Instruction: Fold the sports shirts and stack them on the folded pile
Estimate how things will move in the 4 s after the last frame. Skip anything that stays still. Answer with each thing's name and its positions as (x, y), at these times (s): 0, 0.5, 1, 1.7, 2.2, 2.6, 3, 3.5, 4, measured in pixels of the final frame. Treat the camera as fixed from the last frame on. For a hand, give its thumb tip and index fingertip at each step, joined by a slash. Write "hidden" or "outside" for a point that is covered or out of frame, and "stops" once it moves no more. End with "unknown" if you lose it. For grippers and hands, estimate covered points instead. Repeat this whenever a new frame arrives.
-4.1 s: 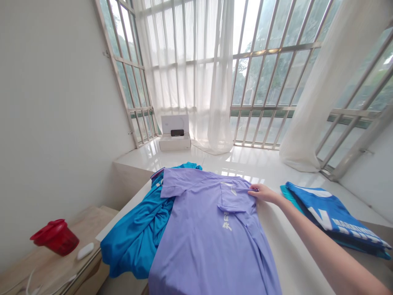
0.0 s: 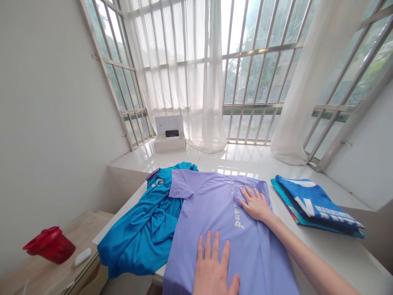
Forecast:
lavender sports shirt: (224, 231) (226, 229) (221, 219) (220, 213) (220, 207) (222, 210) (222, 213) (226, 217) (226, 218)
left hand: (234, 279)/(229, 242) (186, 192)/(183, 187) (182, 175)/(179, 173) (184, 171)/(185, 170) (201, 174)/(203, 175) (200, 174)/(205, 171) (205, 172)/(208, 171) (201, 178)/(204, 176) (200, 178)/(201, 177)
right hand: (238, 199)/(240, 189) (239, 200)/(242, 190) (240, 200)/(242, 190) (200, 180)/(199, 182) (195, 179)/(196, 178) (200, 178)/(201, 183) (208, 184)/(212, 188) (216, 189)/(221, 190) (216, 194)/(220, 192)

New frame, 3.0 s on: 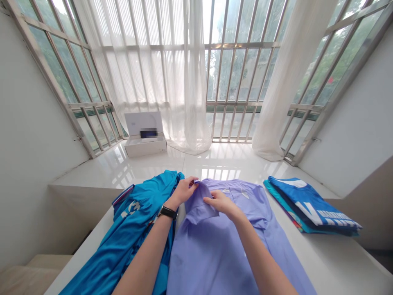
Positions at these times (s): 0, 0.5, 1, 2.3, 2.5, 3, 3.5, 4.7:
lavender sports shirt: (224, 238) (227, 239) (227, 240) (231, 242) stops
left hand: (196, 183)/(199, 180) (191, 191)/(194, 186) (189, 189)/(189, 187) (192, 188)/(194, 186) (192, 185)/(194, 184) (206, 198)/(206, 192) (235, 204)/(233, 205) (234, 211)/(238, 209)
right hand: (201, 200)/(206, 204) (210, 202)/(217, 204) (211, 209)/(216, 206) (220, 203)/(223, 204) (220, 203)/(223, 204) (234, 208)/(236, 209) (251, 200)/(251, 200) (260, 200)/(260, 201)

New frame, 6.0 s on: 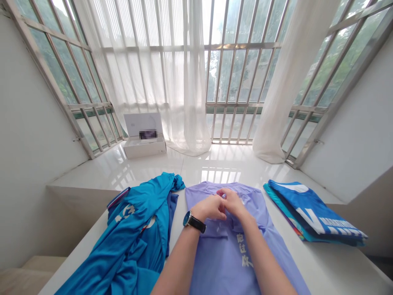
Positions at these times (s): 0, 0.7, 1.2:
left hand: (224, 218)/(225, 220) (188, 191)/(190, 189) (190, 187)/(191, 188)

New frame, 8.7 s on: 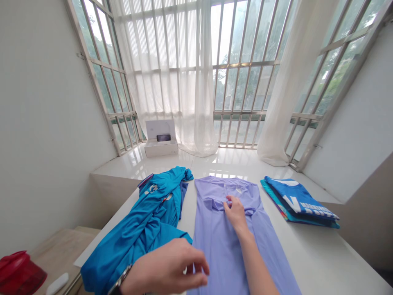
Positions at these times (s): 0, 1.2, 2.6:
lavender sports shirt: (232, 231) (230, 227) (235, 250)
left hand: (198, 265)/(197, 259) (211, 180)/(211, 181) outside
right hand: (226, 202)/(225, 198) (230, 202)/(229, 198) outside

